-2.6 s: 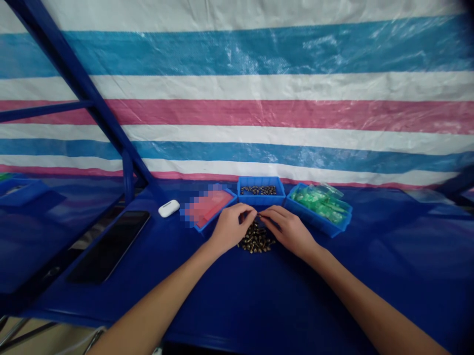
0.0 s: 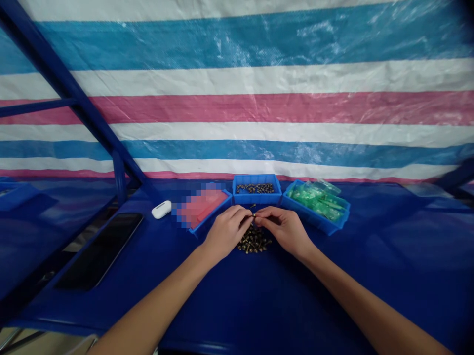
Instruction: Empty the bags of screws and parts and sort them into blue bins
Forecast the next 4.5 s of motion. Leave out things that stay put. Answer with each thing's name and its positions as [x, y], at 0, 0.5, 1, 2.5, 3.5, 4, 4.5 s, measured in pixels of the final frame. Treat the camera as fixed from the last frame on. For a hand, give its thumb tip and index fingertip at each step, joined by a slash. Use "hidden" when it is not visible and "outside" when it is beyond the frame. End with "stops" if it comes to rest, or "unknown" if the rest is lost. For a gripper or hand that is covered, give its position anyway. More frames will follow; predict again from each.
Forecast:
left hand: [252, 219]/[254, 218] [254, 221]/[258, 219] [245, 210]/[247, 199] [255, 218]/[257, 223] [251, 217]/[252, 218] [243, 212]/[247, 210] [248, 217]/[250, 222]
right hand: [258, 219]/[255, 219] [259, 221]/[256, 224] [261, 210]/[256, 205] [261, 221]/[255, 219] [259, 219]/[256, 218] [261, 223]/[256, 224] [265, 222]/[261, 223]

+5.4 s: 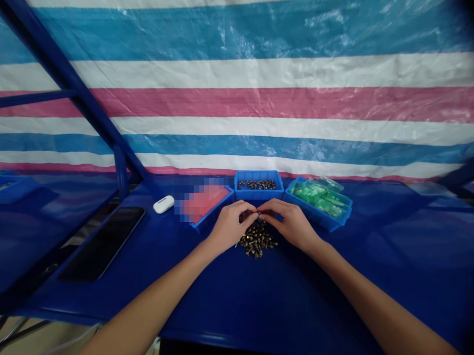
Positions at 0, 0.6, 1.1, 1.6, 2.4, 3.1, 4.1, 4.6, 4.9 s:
left hand: [256, 214]/[258, 215] [252, 212]/[256, 208] [242, 211]/[248, 208] [251, 213]/[253, 207] [258, 215]/[259, 216] [245, 203]/[250, 199] [256, 211]/[255, 209] [248, 201]/[250, 201] [247, 206]/[249, 207]
right hand: [262, 216]/[257, 214] [264, 205]/[260, 202] [264, 213]/[248, 211] [268, 210]/[265, 209] [262, 218]/[261, 215] [267, 207]/[259, 199] [259, 216]/[256, 211] [262, 207]/[260, 204] [264, 205]/[262, 203]

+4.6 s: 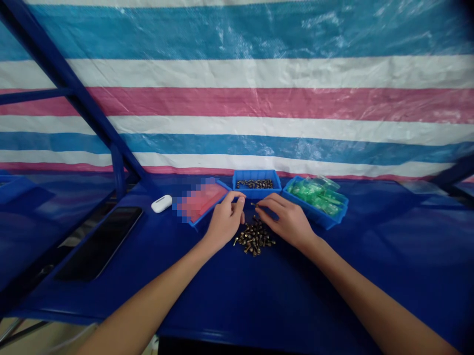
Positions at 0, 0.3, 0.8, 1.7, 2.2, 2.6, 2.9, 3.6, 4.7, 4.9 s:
small dark metal screw: hidden hidden [257, 217] [255, 209] [258, 193] hidden hidden hidden hidden hidden
small dark metal screw: hidden hidden hidden hidden hidden [260, 223] [258, 214] [256, 213] hidden hidden
small dark metal screw: hidden hidden hidden hidden hidden hidden hidden hidden [260, 218] [259, 209]
left hand: [246, 199]/[248, 199] [245, 204]/[247, 205] [247, 207]/[248, 205] [255, 211]/[256, 212] [244, 200]/[246, 208] [246, 203]/[247, 212] [254, 210]/[255, 213] [254, 211]/[256, 214] [249, 208]/[247, 217] [253, 208]/[254, 212]
right hand: [260, 204]/[258, 202] [262, 203]/[260, 201] [262, 215]/[255, 215] [260, 214]/[255, 211] [263, 195]/[257, 190] [265, 223]/[260, 223] [263, 217]/[257, 215] [260, 219]/[254, 215] [265, 220]/[261, 219] [265, 213]/[262, 210]

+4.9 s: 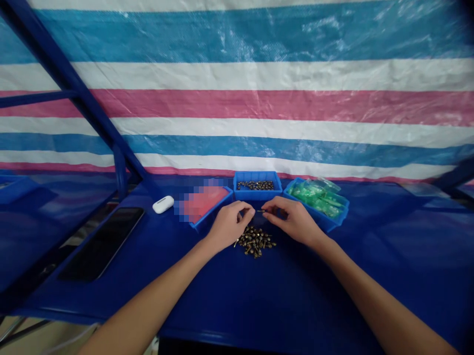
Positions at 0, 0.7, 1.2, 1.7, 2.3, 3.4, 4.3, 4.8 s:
small dark metal screw: [260, 211] [254, 197] hidden hidden hidden hidden hidden hidden
small dark metal screw: hidden hidden hidden hidden hidden [258, 231] [258, 216] [257, 215]
left hand: [253, 211]/[254, 214] [240, 199]/[248, 202] [246, 211]/[249, 211] [254, 216]/[255, 219] [256, 217]/[255, 217] [243, 200]/[248, 213] [258, 216]/[257, 218] [256, 214]/[256, 215]
right hand: [266, 215]/[262, 212] [259, 201]/[255, 193] [253, 218]/[251, 216] [261, 215]/[258, 213] [261, 219]/[256, 217] [261, 232]/[257, 232] [261, 217]/[259, 215] [260, 219]/[256, 215]

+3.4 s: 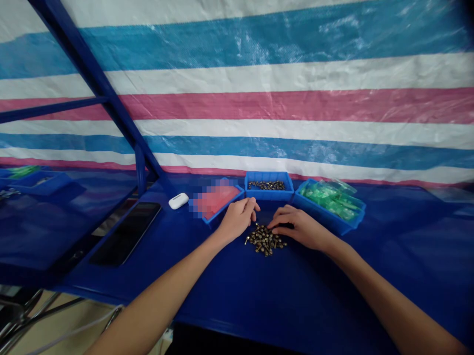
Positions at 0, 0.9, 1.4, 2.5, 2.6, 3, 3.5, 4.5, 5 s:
small dark metal screw: [270, 230] [269, 215] [268, 214] hidden hidden hidden hidden hidden hidden
left hand: [255, 199]/[259, 212] [269, 215]/[268, 217] [268, 212]/[267, 214] [260, 206]/[261, 210] [265, 211]/[266, 214] [270, 215]/[270, 213] [268, 215]/[270, 216] [256, 206]/[255, 209] [262, 214]/[258, 223]
right hand: [273, 230]/[268, 231] [273, 216]/[270, 214] [272, 218]/[267, 214] [273, 222]/[270, 222] [274, 219]/[270, 217] [277, 218]/[272, 215] [274, 215]/[271, 218] [265, 222]/[264, 220] [272, 217]/[268, 216]

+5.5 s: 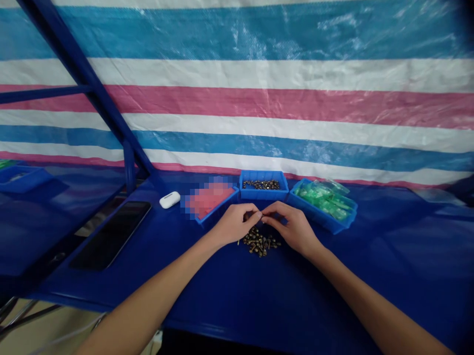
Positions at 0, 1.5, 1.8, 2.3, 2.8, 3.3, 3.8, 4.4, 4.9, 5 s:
small dark metal screw: [261, 216] [264, 219] [264, 219] [266, 183] hidden hidden hidden hidden hidden hidden
small dark metal screw: hidden hidden hidden hidden [258, 221] [263, 212] [263, 214] hidden hidden hidden
left hand: [262, 214]/[261, 221] [262, 215]/[262, 223] [265, 216]/[263, 224] [250, 199]/[248, 216] [249, 199]/[249, 214] [256, 207]/[260, 213] [262, 214]/[262, 216] [255, 210]/[254, 214] stops
right hand: [264, 218]/[262, 217] [267, 221]/[263, 219] [267, 223]/[263, 220] [267, 188]/[265, 182] [262, 222]/[257, 223] [268, 216]/[268, 213] [266, 218]/[262, 213] [274, 205]/[269, 201] [271, 233]/[266, 234] [270, 227]/[267, 224]

